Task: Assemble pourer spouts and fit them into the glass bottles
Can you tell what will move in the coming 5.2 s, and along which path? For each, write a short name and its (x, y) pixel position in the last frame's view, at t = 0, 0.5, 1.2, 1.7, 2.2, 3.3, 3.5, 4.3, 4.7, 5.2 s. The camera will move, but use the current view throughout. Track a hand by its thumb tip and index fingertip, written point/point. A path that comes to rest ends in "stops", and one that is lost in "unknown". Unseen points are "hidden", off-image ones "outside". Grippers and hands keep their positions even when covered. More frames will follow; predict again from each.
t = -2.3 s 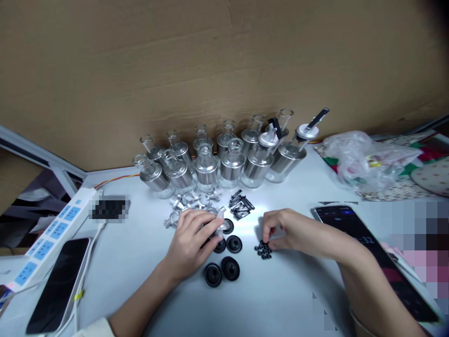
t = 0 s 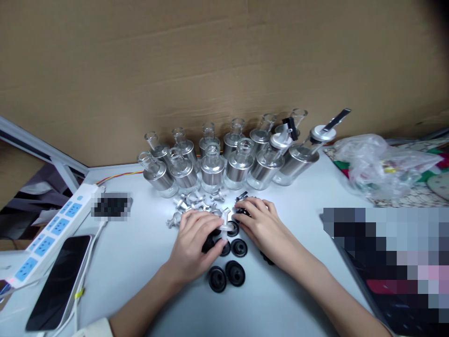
silver pourer spout: (225, 225) (230, 229) (234, 231) (236, 232) (241, 227) (246, 230) (247, 228) (254, 223) (254, 221) (256, 217)
small black spout tip: (234, 212) (238, 214) (243, 219) (245, 221) (254, 217) (256, 217) (258, 216) (263, 209) (264, 207) (266, 204)
black ribbed stopper: (224, 248) (224, 248) (224, 248) (224, 248) (224, 248) (228, 240) (231, 236) stops
left hand: (222, 237)/(224, 223) (225, 239)/(230, 228) (227, 243)/(234, 232) (227, 245)/(236, 234) (222, 249)/(230, 230) (217, 236)/(222, 237) (218, 239)/(231, 234) (227, 244)/(230, 239) (222, 240)/(232, 236) (224, 242)/(226, 237)
right hand: (241, 220)/(232, 219) (246, 216)/(236, 214) (244, 216)/(238, 214) (247, 221)/(230, 220) (255, 213)/(243, 213) (256, 214)/(242, 219) (257, 212)/(243, 214) (263, 207)/(250, 210) (263, 204)/(250, 208) (265, 201)/(253, 203)

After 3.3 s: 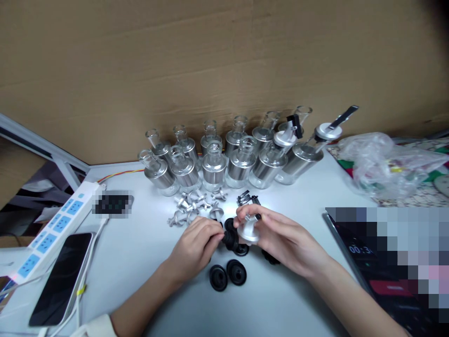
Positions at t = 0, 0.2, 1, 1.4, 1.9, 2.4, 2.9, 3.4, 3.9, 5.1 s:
silver pourer spout: (248, 229) (249, 227) (256, 223) (257, 220) (259, 216) (244, 214) (238, 223) (238, 224) (237, 226) (234, 230)
small black spout tip: (258, 216) (260, 215) (266, 209) (266, 206) (269, 203) (260, 209) (255, 216) (254, 219) (252, 220) hidden
left hand: (218, 235)/(224, 236) (220, 238)/(233, 233) (228, 243)/(231, 238) (224, 239)/(233, 235) (225, 241)/(228, 236) (222, 239)/(224, 234) (220, 238)/(221, 222) (221, 242)/(233, 215) (221, 242)/(233, 215) (224, 246)/(235, 222)
right hand: (259, 213)/(244, 218) (260, 211)/(246, 213) (265, 206)/(252, 209) (266, 203)/(253, 207) (268, 200)/(256, 202) (259, 209)/(247, 203) (255, 217)/(244, 209) (254, 218)/(243, 212) (253, 220)/(243, 213) (235, 237)/(232, 223)

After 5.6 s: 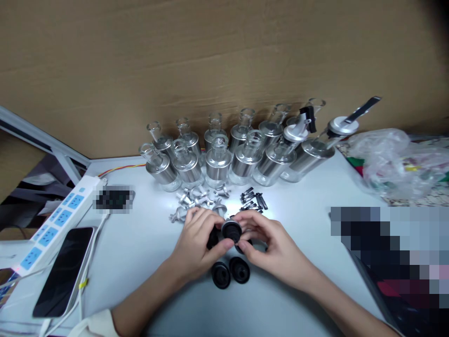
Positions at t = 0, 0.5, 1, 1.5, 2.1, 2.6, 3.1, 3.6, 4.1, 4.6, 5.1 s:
silver pourer spout: (232, 222) (230, 224) (229, 230) (228, 241) (232, 223) (225, 228) (223, 228) (221, 230) (223, 230) (224, 234) (222, 239)
black ribbed stopper: (232, 231) (230, 234) (229, 239) (229, 249) (234, 236) (221, 238) (217, 237) (213, 236) (214, 237) (216, 242) (213, 247)
black flip lever: (262, 201) (262, 201) (262, 201) (262, 201) (262, 201) (262, 201) (262, 201) (262, 201) (236, 221) (236, 228) (235, 230)
left hand: (232, 240)/(225, 229) (225, 243)/(223, 237) (224, 246)/(219, 245) (223, 254)/(212, 255) (230, 242)/(229, 225) (222, 236)/(229, 228) (218, 236)/(227, 226) (210, 240)/(226, 210) (212, 240)/(227, 209) (215, 245)/(230, 208) (215, 250)/(232, 218)
right hand: (236, 244)/(232, 225) (238, 245)/(228, 225) (240, 252)/(225, 233) (238, 260)/(226, 247) (242, 240)/(241, 229) (242, 231)/(234, 225) (271, 208)/(270, 211) (269, 207)/(270, 212) (245, 227)/(251, 235) (239, 236)/(243, 243) (237, 237)/(239, 238)

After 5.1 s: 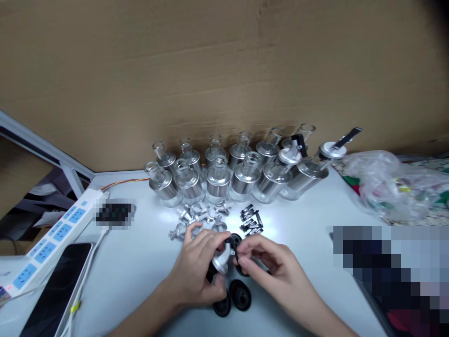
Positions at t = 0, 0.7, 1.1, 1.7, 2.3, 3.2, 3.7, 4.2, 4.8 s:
silver pourer spout: (222, 259) (223, 263) (225, 270) (225, 272) (227, 271) (279, 143) (255, 143) (255, 148) (255, 149)
black ribbed stopper: (213, 268) (212, 272) (213, 276) (213, 278) (216, 279) (279, 160) (254, 155) hidden hidden
black flip lever: (234, 251) (235, 257) (238, 263) (240, 265) (240, 262) (280, 122) (262, 128) (261, 135) (260, 137)
left hand: (215, 271)/(232, 237) (219, 275)/(232, 241) (223, 280)/(234, 247) (228, 285)/(238, 248) (223, 282)/(240, 244) (217, 259)/(230, 244) (218, 255)/(230, 242) (217, 249)/(229, 241) (217, 249)/(230, 242)
right hand: (237, 258)/(239, 259) (234, 262)/(231, 253) (237, 269)/(238, 260) (242, 277)/(241, 258) (239, 271)/(228, 259) (287, 127)/(275, 114) (266, 136)/(247, 118) (268, 141)/(245, 134) (266, 141)/(246, 138)

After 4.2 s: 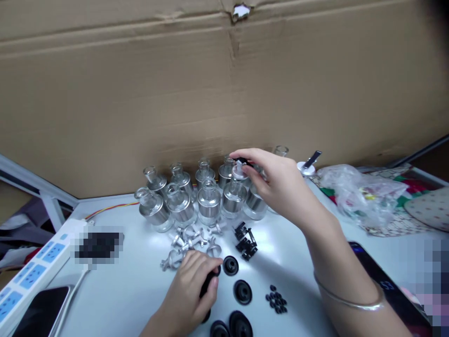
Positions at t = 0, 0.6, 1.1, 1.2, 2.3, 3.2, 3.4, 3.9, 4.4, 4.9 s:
silver pourer spout: (214, 250) (214, 250) (214, 250) (214, 250) (214, 250) (214, 245) (215, 246) (216, 259) (220, 269) (226, 265)
left hand: (213, 277)/(224, 267) (213, 277)/(225, 267) (214, 277)/(225, 266) (214, 277)/(225, 267) (215, 275)/(227, 268) (208, 266)/(215, 256) (209, 265)/(212, 246) (212, 264)/(212, 253) (207, 269)/(214, 271) (219, 279)/(223, 268)

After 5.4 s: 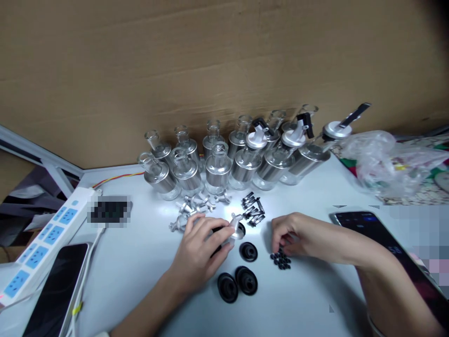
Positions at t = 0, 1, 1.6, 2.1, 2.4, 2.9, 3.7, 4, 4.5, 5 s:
silver pourer spout: (236, 227) (237, 228) (237, 228) (237, 227) (237, 227) (238, 229) (249, 214) (247, 216) (242, 222) (250, 231)
small black spout tip: (276, 254) (245, 212) (245, 214) (244, 215) (246, 216) (247, 218) hidden hidden hidden hidden
black ribbed stopper: hidden hidden hidden hidden hidden hidden (215, 245) (215, 245) (214, 251) (227, 239)
left hand: (227, 240)/(233, 233) (227, 240)/(235, 232) (227, 240)/(236, 233) (226, 241)/(234, 233) (225, 239)/(234, 231) (226, 241)/(236, 233) (220, 234)/(227, 216) (222, 237)/(229, 222) (214, 245)/(232, 227) (215, 240)/(231, 236)
right hand: (284, 247)/(274, 257) (245, 212)/(242, 214) (245, 216)/(251, 217) (244, 219)/(249, 220) (249, 209)/(244, 210) (247, 217)/(231, 218) (255, 200)/(243, 206) (249, 203)/(239, 210) (245, 209)/(236, 216) (251, 211)/(241, 223)

